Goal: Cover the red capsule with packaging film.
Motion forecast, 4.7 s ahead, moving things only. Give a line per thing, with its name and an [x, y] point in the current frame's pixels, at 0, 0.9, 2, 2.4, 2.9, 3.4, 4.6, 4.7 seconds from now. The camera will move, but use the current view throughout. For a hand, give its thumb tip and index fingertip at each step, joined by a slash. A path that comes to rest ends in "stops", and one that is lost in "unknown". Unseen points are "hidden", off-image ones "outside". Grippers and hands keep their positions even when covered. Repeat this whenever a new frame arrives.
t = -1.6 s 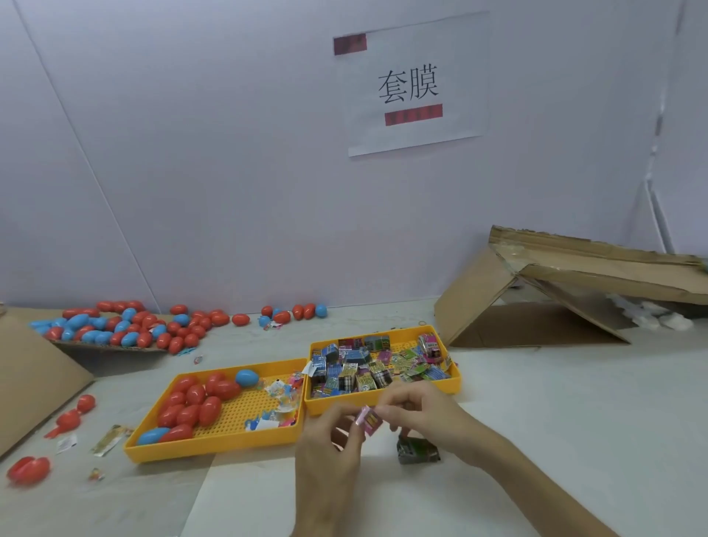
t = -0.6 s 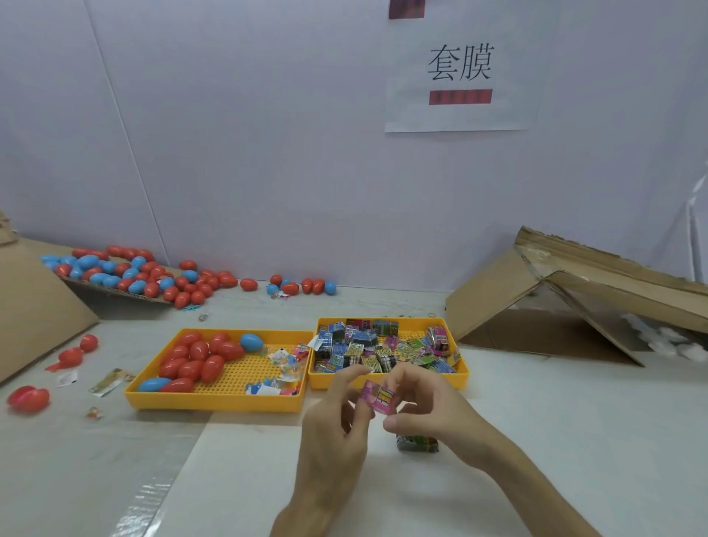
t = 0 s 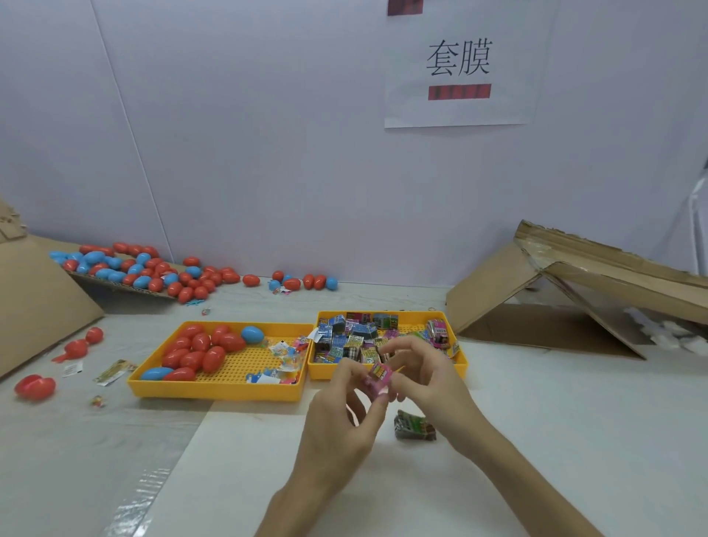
pink packaging film sleeve: [378, 379] [372, 371] [378, 366] [380, 374] [387, 357] [390, 347] [385, 357] [381, 360]
red egg-shaped capsule: [214, 359] [214, 359] [214, 359] [214, 359] [232, 340] [251, 321] [364, 361] [364, 363]
left hand: [389, 394]/[378, 385] [379, 376]/[383, 395] [358, 392]/[377, 348] [352, 386]/[378, 370] [220, 345]/[204, 336] [250, 317]/[251, 308] [364, 363]/[362, 349] [369, 367]/[363, 350]
right hand: [389, 379]/[380, 356] [376, 364]/[378, 371] [382, 362]/[375, 358] [382, 372]/[375, 374] [392, 359]/[386, 345] [404, 359]/[392, 336] [395, 365]/[384, 346] [395, 366]/[383, 350]

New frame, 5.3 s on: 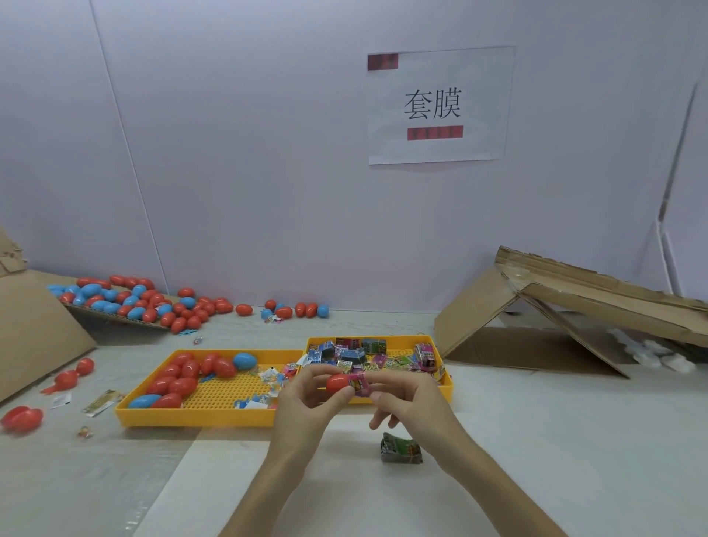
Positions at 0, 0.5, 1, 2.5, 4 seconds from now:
red egg-shaped capsule: [341, 384] [346, 384] [346, 396] [355, 395] [345, 390]
left hand: [353, 390]/[342, 373] [358, 391]/[355, 366] [361, 392]/[360, 386] [355, 382]/[361, 394] [357, 387]/[356, 388]
right hand: [375, 393]/[359, 373] [365, 388]/[361, 378] [359, 393]/[355, 385] [375, 389]/[366, 384] [363, 395]/[361, 387]

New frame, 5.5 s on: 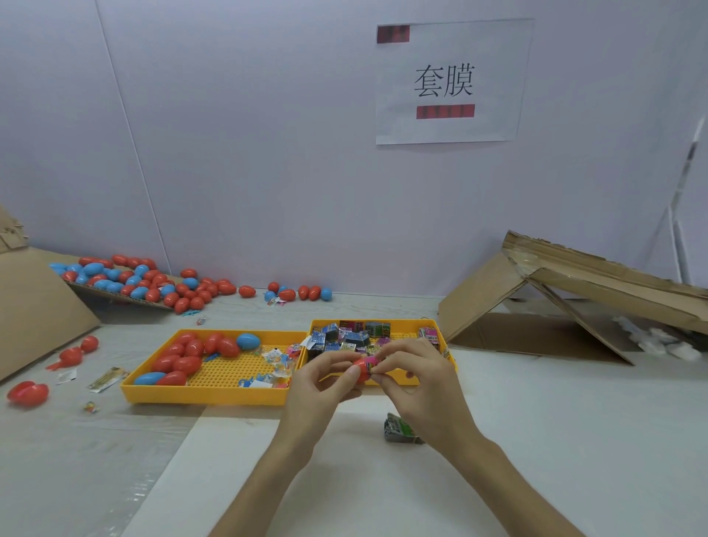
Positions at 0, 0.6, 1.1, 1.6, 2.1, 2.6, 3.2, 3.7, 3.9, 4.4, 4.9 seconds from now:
left hand: [358, 367]/[362, 356] [359, 369]/[361, 351] [363, 373]/[363, 355] [364, 368]/[365, 357] [355, 371]/[361, 361] [355, 372]/[363, 365] [355, 357]/[382, 359] [366, 363]/[383, 349] [365, 366]/[382, 347] [375, 376]/[380, 340] [381, 388]/[382, 343]
right hand: [373, 375]/[375, 372] [374, 370]/[375, 367] [373, 373]/[372, 370] [369, 378]/[370, 371] [364, 389]/[363, 342] [365, 389]/[365, 341] [352, 387]/[350, 356] [364, 361]/[355, 346] [369, 360]/[359, 345] [378, 350]/[363, 345] [377, 355]/[375, 369]

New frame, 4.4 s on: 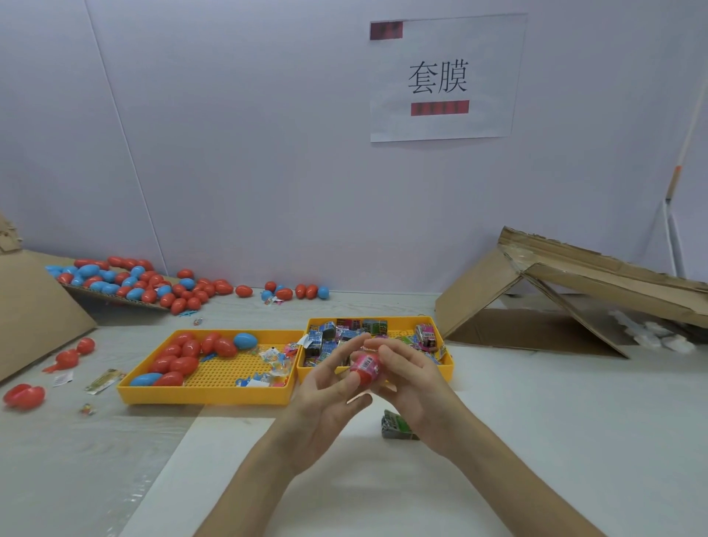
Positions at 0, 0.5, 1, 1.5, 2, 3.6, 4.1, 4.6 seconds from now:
left hand: [370, 373]/[375, 337] [376, 385]/[378, 340] [370, 372]/[375, 341] [367, 369]/[374, 344] [352, 357]/[367, 336] unknown
right hand: [373, 347]/[359, 343] [373, 352]/[371, 366] [377, 338]/[360, 353] [370, 344]/[363, 353] [370, 349]/[364, 345] unknown

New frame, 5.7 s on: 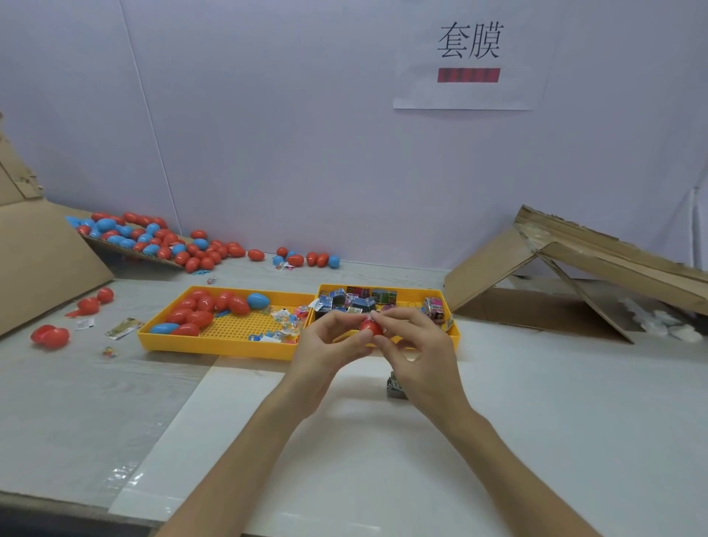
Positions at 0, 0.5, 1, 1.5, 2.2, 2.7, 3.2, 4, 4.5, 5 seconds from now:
pink packaging film sleeve: [370, 324] [362, 327] [362, 324] [372, 323] [384, 322] [384, 325] [367, 326] [380, 335] [377, 330] [375, 326]
red egg-shaped capsule: [371, 328] [362, 328] [365, 324] [371, 324] [377, 322] [376, 328] [367, 334] [379, 339] [376, 335] [373, 329]
left hand: [372, 330]/[370, 319] [381, 335]/[371, 312] [378, 327]/[369, 306] [374, 329]/[373, 306] [377, 331]/[377, 304] [380, 343]/[373, 323] [384, 343]/[363, 329] [387, 350]/[381, 329] [381, 343]/[380, 319] [371, 333]/[374, 310]
right hand: [377, 335]/[373, 309] [369, 345]/[365, 314] [375, 324]/[366, 308] [383, 321]/[375, 305] [395, 314]/[380, 310] [377, 332]/[374, 318] [375, 335]/[375, 329] [394, 340]/[398, 345] [390, 334]/[388, 336] [381, 321]/[384, 308]

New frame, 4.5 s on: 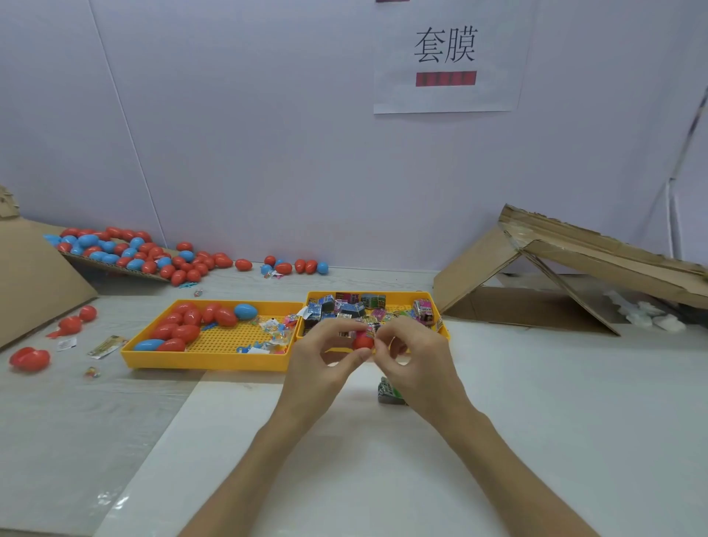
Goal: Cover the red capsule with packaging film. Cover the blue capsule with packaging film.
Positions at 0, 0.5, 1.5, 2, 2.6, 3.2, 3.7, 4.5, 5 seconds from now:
pink packaging film sleeve: [365, 337] [363, 333] [493, 216] hidden hidden hidden hidden hidden hidden
red egg-shaped capsule: [364, 341] [360, 336] [493, 216] hidden hidden hidden hidden hidden hidden
blue egg-shaped capsule: [246, 312] [246, 312] [246, 312] [246, 312] [246, 312] [246, 312] [246, 312] [244, 313] [316, 303]
green packaging film sleeve: [392, 389] [392, 389] [392, 389] [392, 389] [375, 371] [378, 368] [375, 361] [397, 342] [395, 342]
stack of packaging film sleeves: [392, 393] [392, 393] [392, 393] [392, 393] [374, 374] [378, 371] [382, 376] stops
left hand: [370, 349]/[367, 325] [358, 340]/[361, 316] [339, 331]/[350, 329] [364, 361]/[364, 341] [386, 379]/[383, 354] [390, 378]/[385, 354] [381, 379]/[384, 346] [237, 314]/[242, 296] [324, 303]/[331, 293]
right hand: [378, 340]/[376, 342] [369, 327]/[371, 314] [481, 226]/[469, 223] [406, 352]/[394, 354] [386, 370]/[374, 370] [388, 362]/[377, 363] [384, 355]/[377, 352] [395, 345]/[392, 328] [394, 345]/[393, 328]

